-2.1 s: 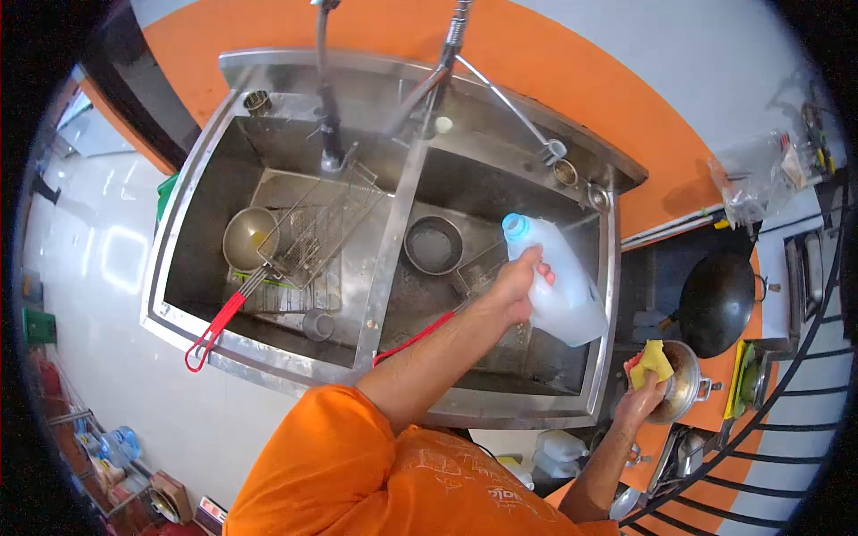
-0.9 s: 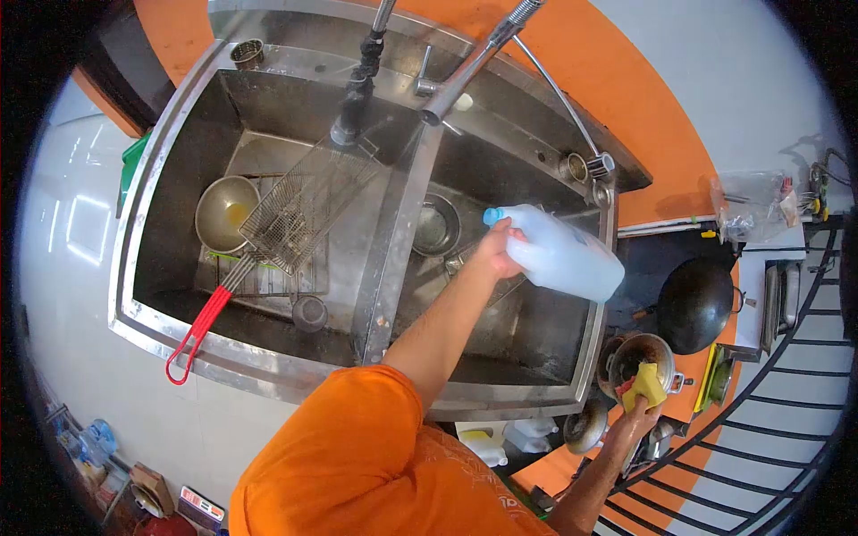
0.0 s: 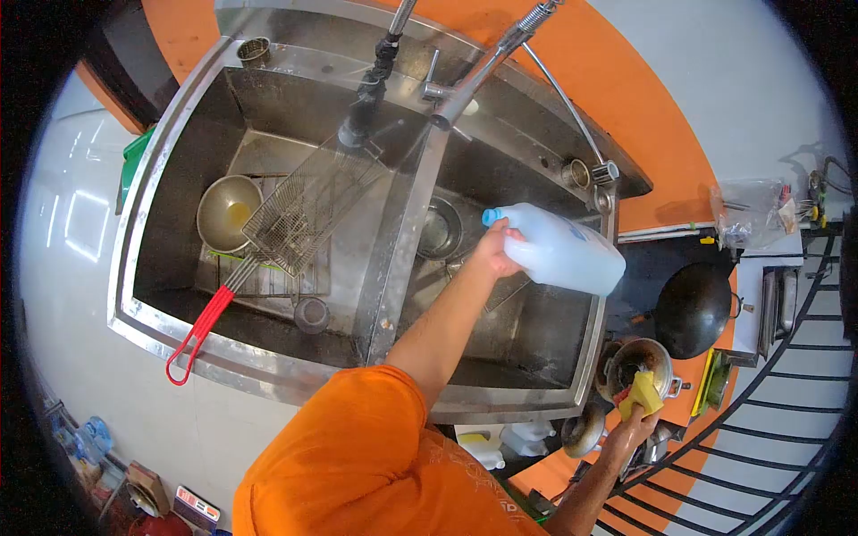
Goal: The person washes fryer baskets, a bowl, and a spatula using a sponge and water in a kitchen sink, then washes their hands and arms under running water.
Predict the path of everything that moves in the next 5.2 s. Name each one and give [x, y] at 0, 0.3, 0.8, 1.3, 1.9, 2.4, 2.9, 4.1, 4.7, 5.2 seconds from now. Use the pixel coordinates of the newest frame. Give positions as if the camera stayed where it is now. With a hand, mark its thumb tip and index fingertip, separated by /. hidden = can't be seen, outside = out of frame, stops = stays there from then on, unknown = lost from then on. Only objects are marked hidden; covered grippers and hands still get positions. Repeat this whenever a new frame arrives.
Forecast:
translucent detergent jug with blue liquid: [560, 251] [559, 249] [559, 243] [555, 241] [564, 297] [519, 338] stops
yellow and red sponge: [642, 394] [640, 392] [641, 392] [642, 391] [636, 400] [632, 411] [625, 400] [598, 411] [542, 294] [496, 245]
chrome faucet spout: [469, 87] [469, 87] [469, 87] [469, 87] [469, 87] [469, 87] [469, 87] [484, 93] [491, 105] [534, 110]
left hand: [506, 218]/[510, 228] [504, 217]/[509, 227] [500, 216]/[503, 225] [501, 213]/[508, 221] [603, 299]/[595, 312] [566, 364]/[551, 359] [472, 203]/[471, 209] [462, 119]/[467, 113] [444, 127]/[449, 127] [512, 131]/[524, 138]
right hand: [641, 402]/[645, 388] [641, 399]/[648, 387] [641, 398]/[645, 386] [643, 397]/[646, 385] [638, 406]/[643, 395] [635, 417]/[639, 408] [625, 407]/[632, 397] [595, 421]/[607, 405] [543, 303]/[546, 285] [497, 252]/[501, 242]

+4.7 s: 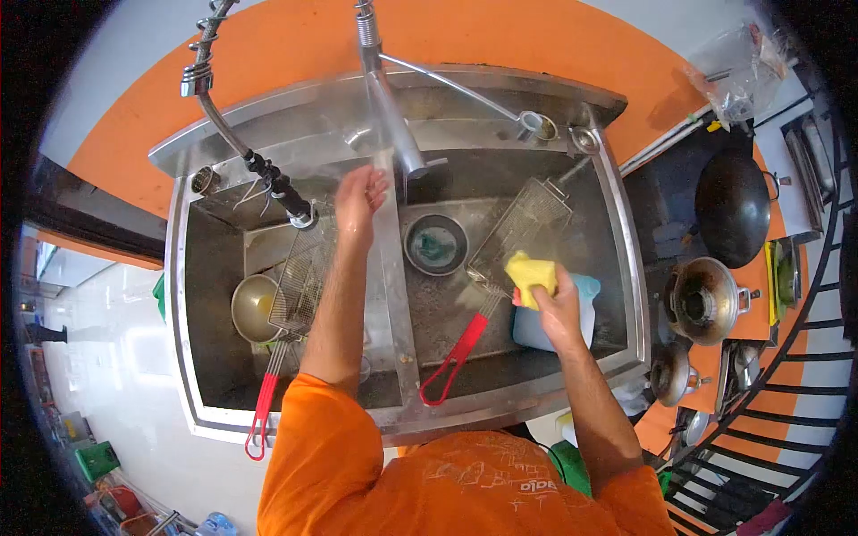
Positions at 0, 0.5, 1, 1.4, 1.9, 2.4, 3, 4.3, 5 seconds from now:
yellow and red sponge: [531, 277] [478, 244] [435, 258] hidden hidden hidden [428, 224] hidden [427, 208]
chrome faucet spout: [397, 123] [414, 113] [419, 120] stops
left hand: [362, 171]/[372, 165] [391, 153]/[419, 145] [409, 223]/[416, 207] [415, 226]/[417, 214] [412, 228]/[418, 214] [415, 226]/[420, 214] [416, 223]/[422, 215] [449, 164]/[446, 182] [410, 211]/[413, 205]
right hand: [534, 287]/[532, 266] [481, 250]/[483, 238] [434, 268]/[436, 260] [414, 246]/[419, 238] [416, 236]/[423, 229] [415, 225]/[423, 222] [409, 241]/[420, 219] [429, 189]/[418, 189] [418, 202]/[415, 204]

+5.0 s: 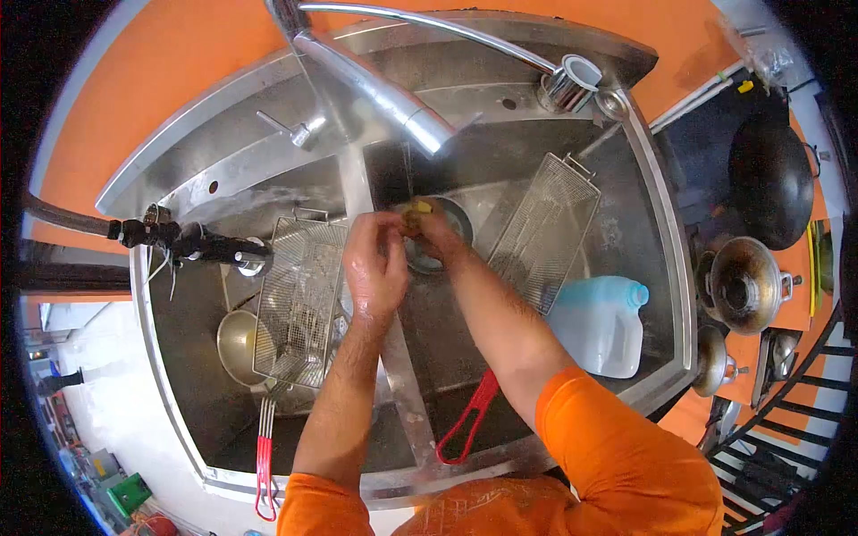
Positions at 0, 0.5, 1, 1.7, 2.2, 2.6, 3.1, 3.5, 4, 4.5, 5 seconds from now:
yellow and red sponge: [420, 210] [400, 217] [521, 222] [488, 274] [434, 221] [430, 232] [426, 246] [422, 257] stops
left hand: [392, 230]/[394, 222] [392, 232]/[391, 223] [508, 371]/[489, 344] [501, 363]/[497, 350] [440, 340]/[436, 318] [409, 303]/[404, 282] [406, 302]/[405, 279] [407, 307]/[408, 282] [406, 308]/[402, 293] [359, 134]/[397, 132] [443, 223]/[510, 214]
right hand: [408, 204]/[404, 206] [396, 190]/[388, 210] [532, 203]/[529, 202] [479, 268]/[499, 279] [446, 221]/[442, 207] [429, 242]/[435, 231] [420, 220]/[432, 212] [342, 148]/[335, 156] [340, 96]/[330, 102] [367, 113]/[383, 141] [343, 125]/[345, 164]

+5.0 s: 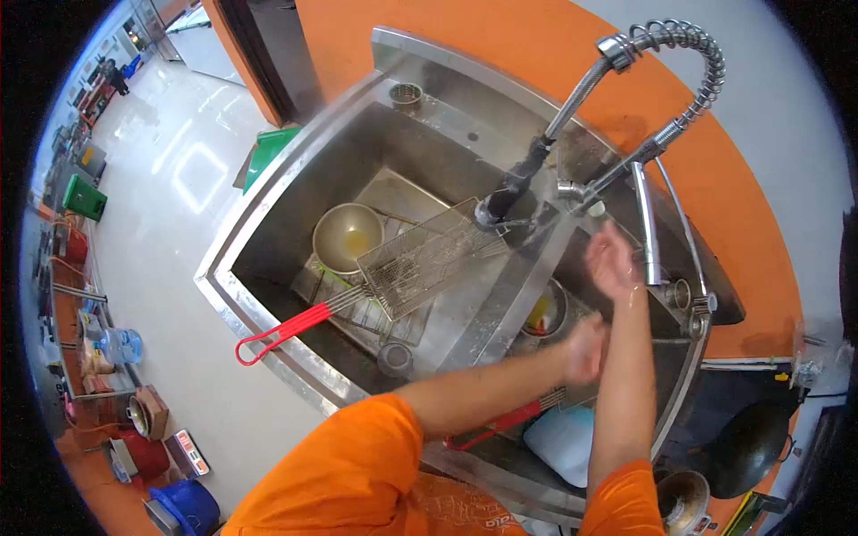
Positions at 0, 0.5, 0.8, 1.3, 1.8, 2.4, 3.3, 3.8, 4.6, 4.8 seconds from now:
left hand: [607, 310]/[636, 333] [600, 292]/[596, 286] [603, 294]/[599, 291] [599, 265]/[626, 279] [645, 390]/[647, 362] [604, 236]/[615, 254] [592, 471]/[635, 448] [603, 265]/[601, 257] [582, 208]/[566, 185] [587, 174]/[560, 149]
right hand: [610, 222]/[597, 240] [550, 338]/[542, 322] [538, 315]/[532, 317] [635, 249]/[629, 259] [606, 230]/[594, 226] [627, 242]/[628, 254] [642, 232]/[632, 225] [582, 266]/[571, 277] [633, 243]/[623, 241] [624, 254]/[627, 282]

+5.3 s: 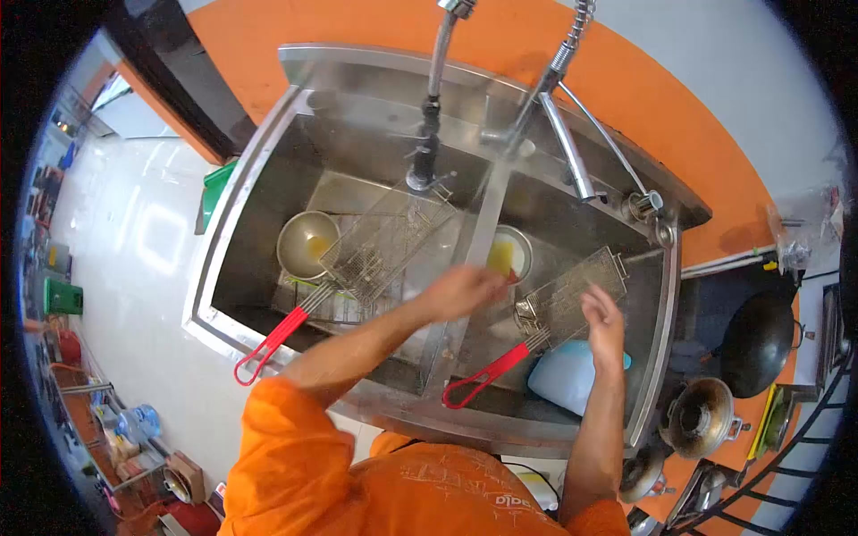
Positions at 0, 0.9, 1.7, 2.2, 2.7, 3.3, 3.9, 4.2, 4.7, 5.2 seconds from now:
yellow and red sponge: [501, 259] [501, 259] [501, 259] [501, 255] [522, 248] [546, 289] [564, 285] [539, 282] [561, 279] [512, 279]
wire fryer basket with red handle: [386, 244] [387, 236] [372, 247] [349, 275] [381, 285] [354, 277] [340, 280] [392, 322] [449, 310] [455, 302]
left hand: [498, 284]/[496, 289] [293, 338]/[287, 320] [266, 374]/[265, 363] [285, 443]/[277, 439] [283, 493]/[273, 474] [231, 457]/[226, 434] [207, 508]/[203, 483] [224, 521]/[230, 500] [277, 502]/[271, 481] [295, 432]/[284, 434]
right hand: [592, 299]/[591, 289] [621, 470]/[649, 458] [544, 306]/[551, 291] [492, 265]/[502, 261] [525, 247]/[524, 249] [557, 297]/[553, 296] [570, 293]/[562, 286] [542, 284]/[538, 280] [545, 280]/[553, 272] [497, 299]/[517, 283]

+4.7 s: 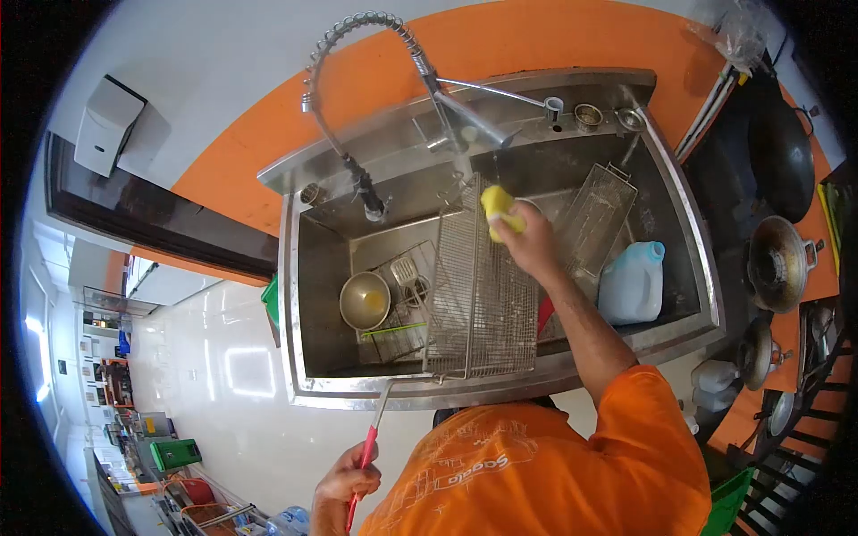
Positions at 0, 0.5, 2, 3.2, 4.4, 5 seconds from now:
yellow and red sponge: [500, 210] [468, 232] hidden [458, 345] [533, 330] [477, 256]
wire fryer basket with red handle: [480, 288] [492, 283] [485, 248] [488, 243] [455, 271] [456, 299]
left hand: [375, 477]/[368, 462] [393, 433]/[385, 438] [419, 402]/[420, 414] [424, 397]/[422, 411] [382, 460]/[370, 459] [386, 472]/[368, 470]
right hand: [496, 219]/[507, 210] [474, 253]/[484, 234] [394, 362]/[399, 357] [470, 340]/[467, 343] [551, 316]/[542, 311] [480, 269]/[470, 253]

